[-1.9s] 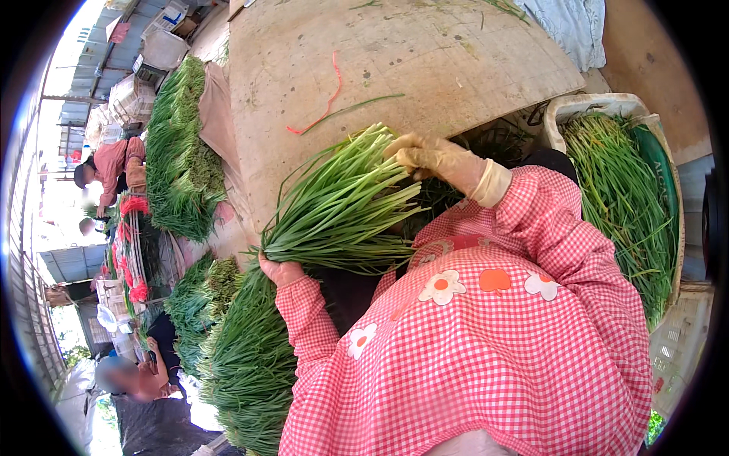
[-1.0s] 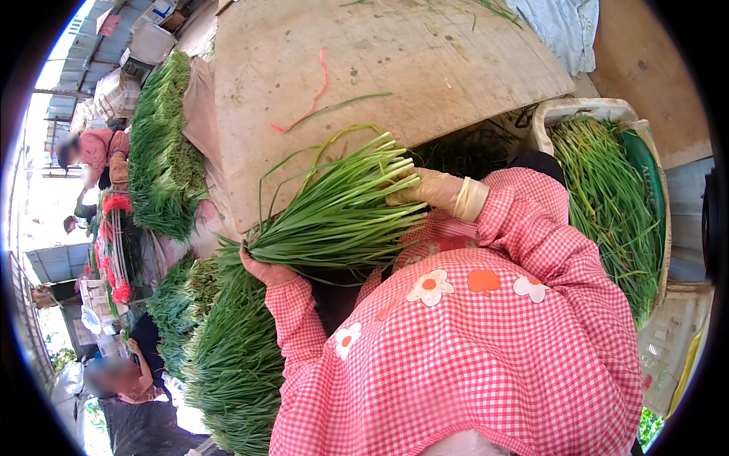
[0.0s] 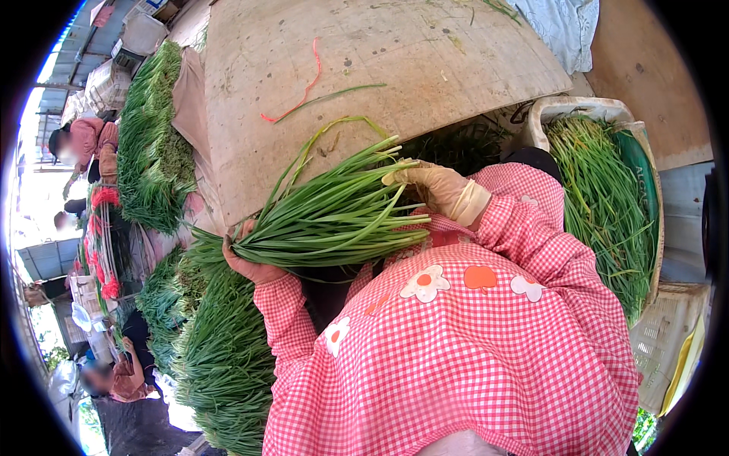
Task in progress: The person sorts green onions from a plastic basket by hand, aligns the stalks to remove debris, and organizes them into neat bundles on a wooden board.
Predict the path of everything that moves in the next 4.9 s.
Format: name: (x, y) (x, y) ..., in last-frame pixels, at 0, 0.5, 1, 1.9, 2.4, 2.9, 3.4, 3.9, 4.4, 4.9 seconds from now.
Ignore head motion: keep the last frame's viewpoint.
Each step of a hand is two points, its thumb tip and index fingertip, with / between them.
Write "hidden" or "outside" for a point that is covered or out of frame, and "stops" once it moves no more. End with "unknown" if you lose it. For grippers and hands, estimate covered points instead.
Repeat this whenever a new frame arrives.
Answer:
bunch of green onions: (319, 217) (292, 196) (285, 192) (218, 195) (225, 193) (200, 119) (408, 50) (494, 95) (517, 109) (520, 105)
left hand: (224, 238)/(232, 238) (216, 238)/(223, 220) (226, 239)/(228, 225) (79, 191)/(89, 192) (89, 208)/(95, 196) (151, 69)/(159, 68) outside (405, 161)/(397, 105) (370, 217)/(375, 206) (409, 225)/(407, 219)
right hand: (398, 175)/(388, 175) (464, 141)/(459, 134) (369, 226)/(362, 207) (388, 138)/(368, 138) (397, 180)/(375, 170) (430, 139)/(422, 71) (376, 32)/outside (518, 54)/(504, 34) (564, 73)/(551, 52) (559, 69)/(552, 53)

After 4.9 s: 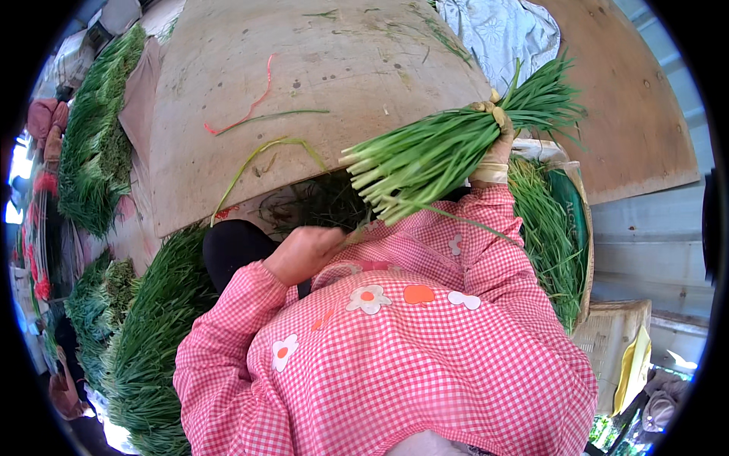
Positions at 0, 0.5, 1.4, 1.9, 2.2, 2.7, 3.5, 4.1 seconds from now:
bunch of green onions: (456, 142) (446, 146) (446, 148) (456, 144) (455, 145) (451, 144) (427, 138) (340, 130)
left hand: (337, 251)/(335, 246) (372, 221)/(381, 202) (383, 204)/(388, 188) (336, 220)/(332, 208) (256, 165)/(230, 150) (307, 136)/(299, 112) (293, 174)/(285, 168) (311, 174)/(348, 175)
right hand: (501, 112)/(496, 97) (489, 110)/(485, 97) (496, 115)/(486, 99) (510, 115)/(501, 109) (508, 116)/(503, 118) (504, 115)/(494, 104) (452, 89)/(423, 73) (355, 92)/(374, 91)

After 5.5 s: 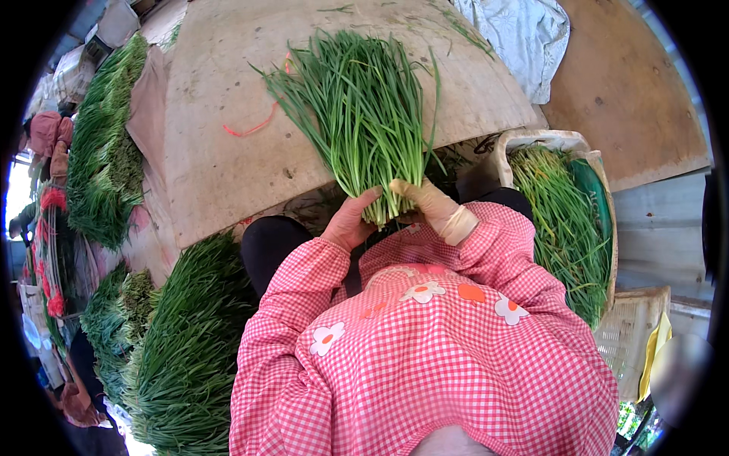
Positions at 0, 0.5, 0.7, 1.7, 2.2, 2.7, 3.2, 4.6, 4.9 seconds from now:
left hand: (375, 186)/(384, 181) (382, 193)/(387, 183) (381, 191)/(387, 180) (385, 196)/(385, 190) (384, 191)/(387, 186) (387, 196)/(407, 197) (398, 202)/(408, 194) (394, 204)/(407, 197) (391, 204)/(402, 197)
right hand: (398, 179)/(394, 178) (404, 187)/(400, 192) (428, 189)/(442, 183) (541, 69)/(523, 72) (403, 179)/(396, 183) (405, 185)/(392, 220) (426, 197)/(427, 220) (465, 343)/(422, 321) (442, 411)/(396, 420)

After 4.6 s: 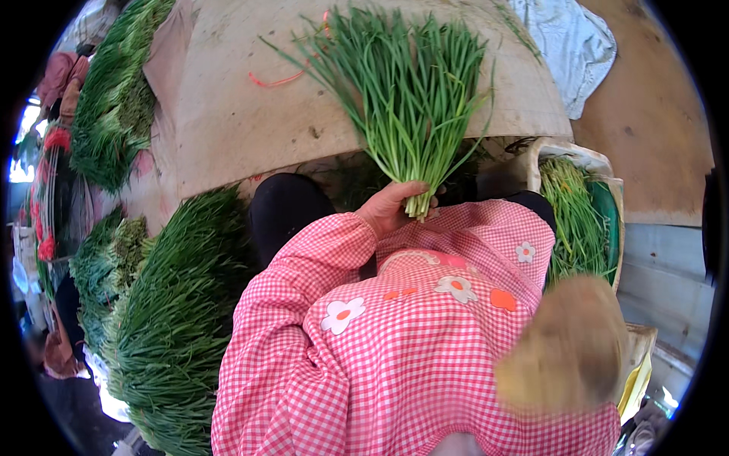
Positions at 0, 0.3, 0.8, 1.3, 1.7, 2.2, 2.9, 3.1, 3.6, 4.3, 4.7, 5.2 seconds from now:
left hand: (421, 186)/(434, 181) (418, 185)/(429, 180) (415, 187)/(428, 185) (412, 186)/(427, 187) (411, 184)/(430, 177) (411, 183)/(422, 177) (415, 185)/(424, 182) (415, 187)/(423, 183) (420, 187)/(429, 183) (418, 192)/(424, 191) (394, 205)/(404, 193) (381, 209)/(389, 192)
right hand: (515, 352)/(491, 326) (478, 421)/(443, 434) (434, 150)/(444, 118) (433, 139)/(440, 138) (546, 135)/(541, 129) (425, 173)/(438, 177) (456, 176)/(451, 181) (452, 166)/(444, 176) (437, 176)/(444, 181) (408, 288)/(401, 284) (493, 128)/(525, 77) (496, 133)/(503, 90)

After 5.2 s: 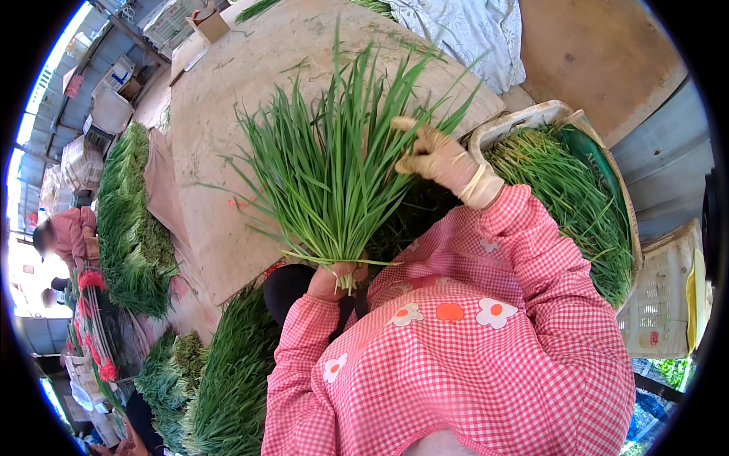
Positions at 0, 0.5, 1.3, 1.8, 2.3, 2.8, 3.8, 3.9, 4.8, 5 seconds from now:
bunch of green onions: (336, 171) (324, 183) (325, 163) (306, 178) (286, 162) (376, 162) (352, 177) stops
left hand: (350, 266)/(356, 249) (355, 258)/(360, 247) (368, 247)/(363, 239) (345, 245)/(344, 230) (336, 235)/(329, 223) (371, 248)/(336, 220) (364, 251)/(374, 236) (367, 252)/(376, 237) (369, 243)/(375, 235) (368, 241)/(374, 232)
right hand: (403, 166)/(396, 124) (484, 132)/(484, 117) (360, 261)/(368, 277) (452, 179)/(424, 198) (369, 259)/(368, 221) (354, 229)/(349, 229) (383, 213)/(394, 206) (379, 204)/(396, 194) (399, 223)/(387, 239) (445, 180)/(428, 193)

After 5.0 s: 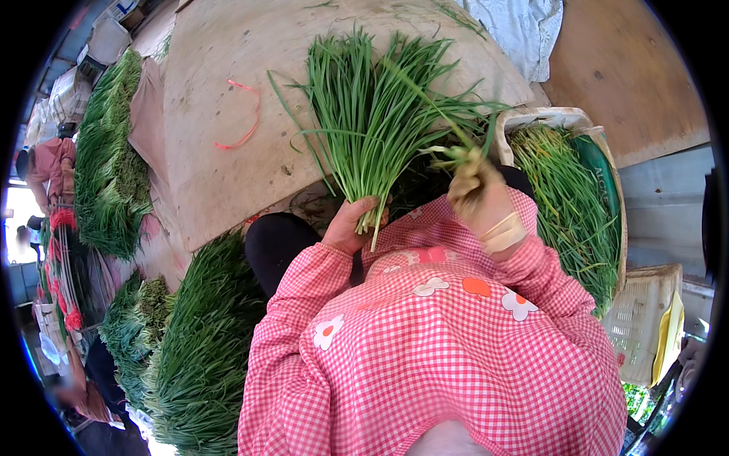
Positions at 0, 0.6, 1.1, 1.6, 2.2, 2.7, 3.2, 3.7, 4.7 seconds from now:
bunch of green onions: (370, 123) (372, 124) (373, 123) (387, 127) (379, 120) (396, 115) (355, 125) (342, 128) (415, 132)
left hand: (373, 199)/(381, 190) (378, 201)/(384, 189) (386, 204)/(389, 189) (389, 211)/(392, 197) (385, 209)/(388, 193) (386, 230)/(390, 202) (356, 208)/(364, 187) (335, 206)/(352, 181) (388, 224)/(372, 183)
right hand: (475, 152)/(454, 160) (395, 199)/(393, 215) (389, 223)/(401, 244) (409, 184)/(408, 195) (434, 213)/(433, 217) (415, 163)/(404, 149) (513, 75)/(518, 67) (377, 219)/(365, 166) (379, 212)/(373, 196)

